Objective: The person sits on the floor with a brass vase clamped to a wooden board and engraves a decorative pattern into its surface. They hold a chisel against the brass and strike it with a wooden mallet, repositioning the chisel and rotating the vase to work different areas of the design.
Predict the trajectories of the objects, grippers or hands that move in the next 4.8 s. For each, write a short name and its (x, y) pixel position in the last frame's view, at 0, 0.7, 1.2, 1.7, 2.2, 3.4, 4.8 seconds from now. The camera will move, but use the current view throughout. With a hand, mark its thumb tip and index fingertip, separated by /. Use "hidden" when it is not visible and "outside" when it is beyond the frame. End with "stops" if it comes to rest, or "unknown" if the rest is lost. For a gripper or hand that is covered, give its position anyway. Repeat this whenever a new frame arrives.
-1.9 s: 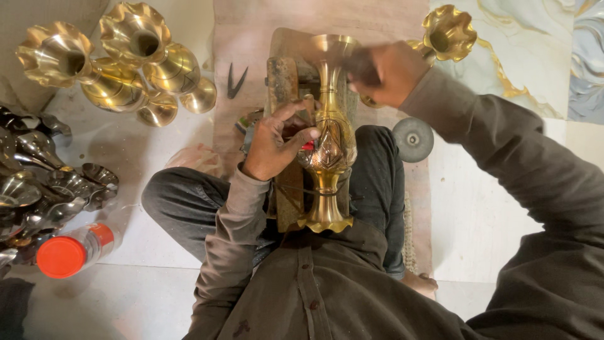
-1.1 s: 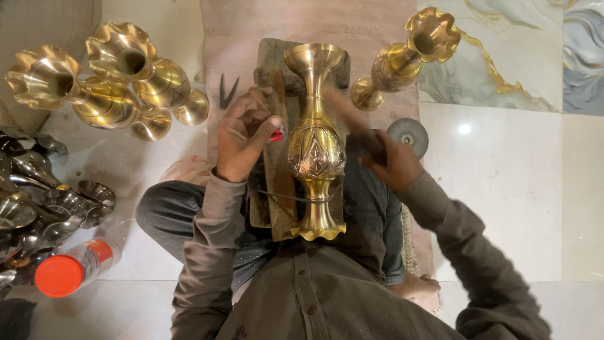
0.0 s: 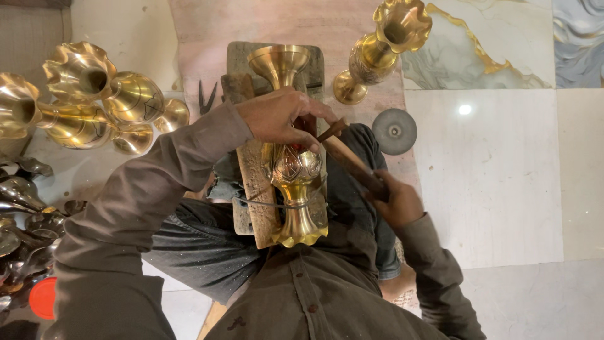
wooden mallet stick: (355, 167) (416, 126) (429, 127) (398, 145) (378, 148) (356, 167) (399, 141)
right hand: (365, 195)/(375, 174) (378, 155)/(386, 148) (379, 158)/(387, 148) (380, 158)/(390, 153) (379, 164)/(390, 155) (369, 193)/(375, 158) (389, 169)/(403, 135)

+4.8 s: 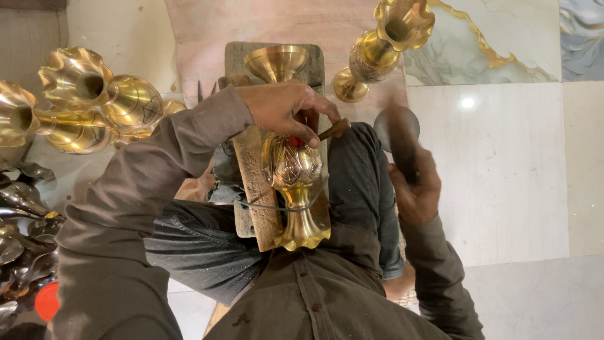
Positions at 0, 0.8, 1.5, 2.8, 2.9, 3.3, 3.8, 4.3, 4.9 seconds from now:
wooden mallet stick: (401, 140) (407, 132) (400, 132) (409, 115) (376, 128) (411, 111) (378, 125) (377, 118) (405, 110)
small chisel with red band: (328, 132) (328, 130) (328, 128) (326, 122) (327, 122) (326, 121) (326, 120) stops
left hand: (316, 145)/(338, 123) (317, 140)/(336, 126) (316, 139)/(335, 121) (316, 136)/(340, 107) (316, 136)/(339, 108) (315, 135)/(337, 109) (314, 134)/(335, 108) stops
right hand: (392, 168)/(405, 134) (393, 165)/(411, 131) (392, 163)/(411, 127) (393, 158)/(409, 125) (390, 159)/(407, 127) (389, 157)/(406, 120) (390, 155)/(405, 120) (391, 154)/(400, 120) (390, 149)/(405, 111)

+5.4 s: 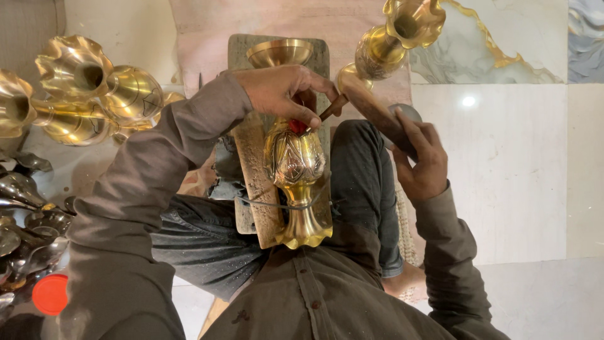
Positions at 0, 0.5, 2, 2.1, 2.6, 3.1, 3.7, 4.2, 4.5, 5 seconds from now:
wooden mallet stick: (379, 114) (384, 112) (416, 86) (376, 105) (380, 101) (394, 95) (376, 99) (368, 88) (397, 67) (394, 67)
small chisel with red band: (328, 111) (328, 109) (325, 107) (325, 106) (323, 104) (322, 103) (320, 100) (317, 99) stops
left hand: (318, 127)/(339, 108) (318, 125)/(339, 106) (314, 124)/(334, 105) (315, 121)/(334, 103) (314, 120)/(331, 104) (315, 120)/(333, 102) (313, 117)/(331, 99) (312, 117)/(326, 91) stops
right hand: (391, 147)/(407, 118) (391, 145)/(403, 109) (391, 139)/(405, 101) (392, 140)/(397, 106) (396, 135)/(403, 95) (395, 133)/(406, 94) (392, 127)/(403, 89) (390, 123)/(392, 83) (392, 117)/(405, 76) (386, 114)/(394, 70)

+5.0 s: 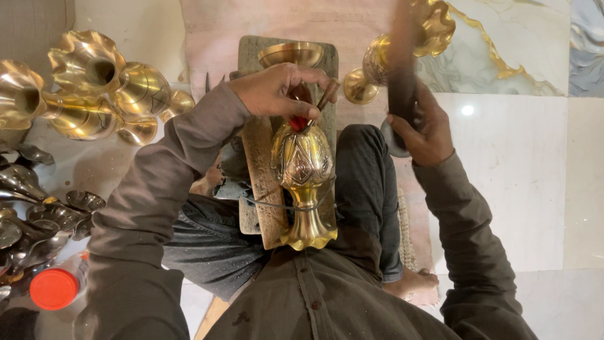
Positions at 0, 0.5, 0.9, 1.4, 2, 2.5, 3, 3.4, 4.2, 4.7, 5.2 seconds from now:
wooden mallet stick: (401, 74) (387, 90) (400, 70) (402, 71) (372, 84) (367, 101) (349, 113) (368, 90) (338, 45) (344, 47) (353, 34)
small chisel with red band: (322, 102) (321, 101) (321, 100) (320, 100) (318, 100) (318, 100) (293, 104) (292, 105) (294, 100) stops
left hand: (322, 117)/(337, 95) (320, 116)/(333, 87) (320, 116)/(334, 99) (321, 116)/(336, 94) (320, 116)/(334, 88) (320, 115)/(335, 89) (304, 115)/(296, 92) (303, 112)/(289, 80) (304, 111)/(287, 82) (302, 110)/(288, 82) (306, 108)/(292, 82)
right hand: (392, 120)/(401, 77) (390, 118)/(403, 74) (386, 118)/(394, 76) (386, 118)/(396, 76) (396, 116)/(399, 76) (394, 125)/(383, 89) (381, 139)/(366, 104) (403, 90)/(373, 70) (390, 58)/(352, 24) (396, 52)/(359, 22) (389, 58)/(366, 15)

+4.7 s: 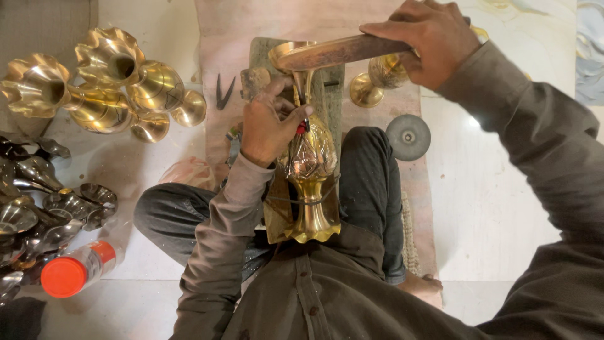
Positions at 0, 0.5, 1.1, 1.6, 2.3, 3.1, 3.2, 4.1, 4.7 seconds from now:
wooden mallet stick: (351, 49) (360, 37) (354, 55) (353, 55) (358, 58) (372, 77) (366, 92) (360, 163) (370, 156)
small chisel with red band: (302, 97) (304, 98) (306, 98) (306, 97) (306, 97) (297, 95) (270, 95) (279, 156) (337, 162)
left hand: (310, 109)/(296, 83) (313, 108)/(301, 83) (314, 110)/(300, 82) (315, 110)/(302, 81) (316, 110)/(306, 83) (303, 99)/(297, 79) (281, 90)/(272, 72) (292, 160)/(287, 141) (329, 174)/(348, 155)
right hand: (402, 55)/(366, 26) (395, 61)/(373, 19) (393, 64)/(378, 29) (396, 63)/(374, 32) (394, 68)/(385, 27) (413, 87)/(393, 62) (398, 113)/(389, 87) (371, 194)/(379, 164) (387, 186)/(388, 155)

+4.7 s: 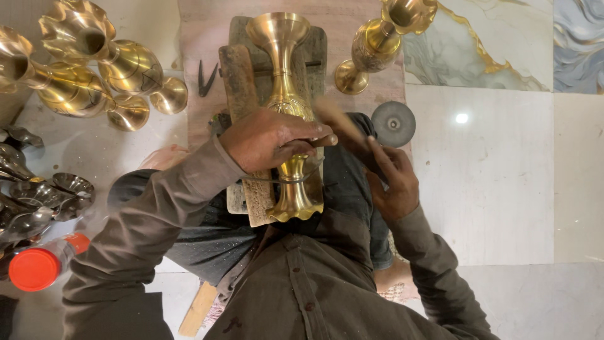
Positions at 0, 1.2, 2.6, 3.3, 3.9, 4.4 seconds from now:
wooden mallet stick: (354, 140) (366, 142) (439, 130) (395, 132) (357, 144) (343, 161)
small chisel with red band: (319, 143) (305, 142) (316, 131) (306, 144) (302, 132) (315, 140)
left hand: (311, 155)/(330, 136) (301, 153)/(321, 134) (312, 141)/(322, 113) (292, 153)/(312, 132) (301, 143)/(315, 123) (309, 151)/(329, 134)
right hand: (372, 170)/(371, 138) (396, 164)/(398, 141) (395, 159)/(409, 136) (390, 159)/(402, 129) (371, 178)/(375, 145) (356, 190)/(361, 158)

